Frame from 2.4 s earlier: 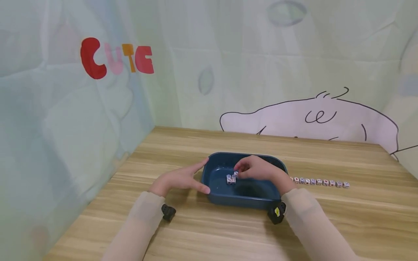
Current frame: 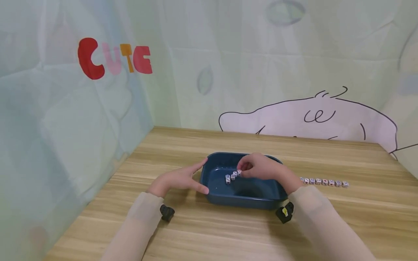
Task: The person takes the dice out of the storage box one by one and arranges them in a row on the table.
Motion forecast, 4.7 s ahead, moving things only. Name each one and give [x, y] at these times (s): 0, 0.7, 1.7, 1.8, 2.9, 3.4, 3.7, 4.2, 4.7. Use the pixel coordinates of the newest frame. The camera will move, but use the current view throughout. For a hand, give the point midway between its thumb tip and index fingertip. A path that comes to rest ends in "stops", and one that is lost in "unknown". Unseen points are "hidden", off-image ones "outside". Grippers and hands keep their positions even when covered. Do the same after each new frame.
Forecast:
small white die: [239, 172] [276, 164] [345, 167] [348, 169] hidden hidden hidden [354, 186] [354, 186]
right hand: [232, 173] [267, 165] [332, 168] [336, 171] unknown

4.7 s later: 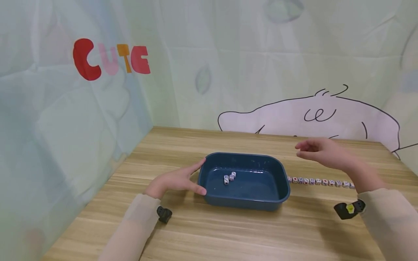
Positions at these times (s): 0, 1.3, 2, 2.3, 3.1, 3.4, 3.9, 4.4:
right hand: [286, 152] [226, 168] [225, 175] [224, 177] [224, 179] [225, 180] [225, 180] [231, 175]

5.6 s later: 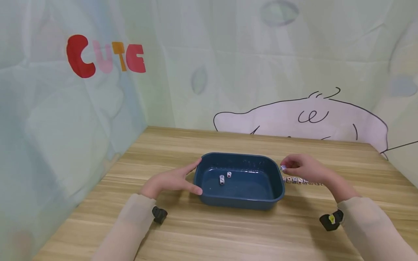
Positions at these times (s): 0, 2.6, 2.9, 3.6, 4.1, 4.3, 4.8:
small white die: [283, 167] hidden [351, 187] stops

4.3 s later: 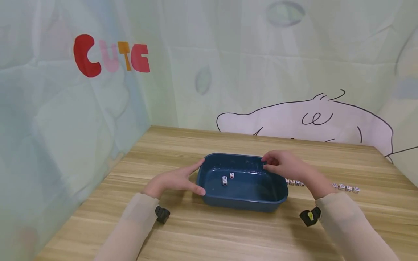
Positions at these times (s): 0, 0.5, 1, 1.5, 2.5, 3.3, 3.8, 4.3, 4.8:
small white die: [232, 175] [232, 175] [232, 175] [232, 175] [232, 175] [231, 178] [234, 179] [258, 172] [288, 169]
right hand: [255, 164] [240, 170] [231, 172] [226, 175] [224, 175] [223, 178] [225, 178] [248, 173] [277, 170]

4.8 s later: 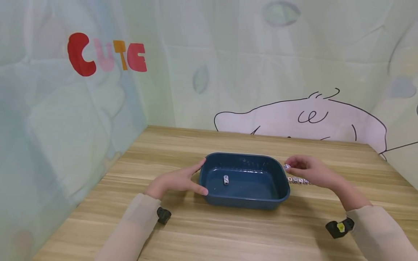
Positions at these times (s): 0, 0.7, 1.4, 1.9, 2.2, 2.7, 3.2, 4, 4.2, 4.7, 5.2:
small white die: [287, 167] [345, 166] [360, 184] [358, 186] stops
right hand: [277, 168] [332, 166] [348, 183] [347, 185] unknown

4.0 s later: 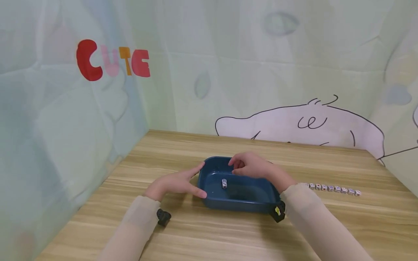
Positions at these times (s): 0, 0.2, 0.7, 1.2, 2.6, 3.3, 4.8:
small white die: [224, 181] [224, 181] [224, 181] [224, 180] [251, 171] [297, 167] hidden
right hand: [223, 168] [220, 173] [218, 179] [216, 180] [243, 172] [286, 169] unknown

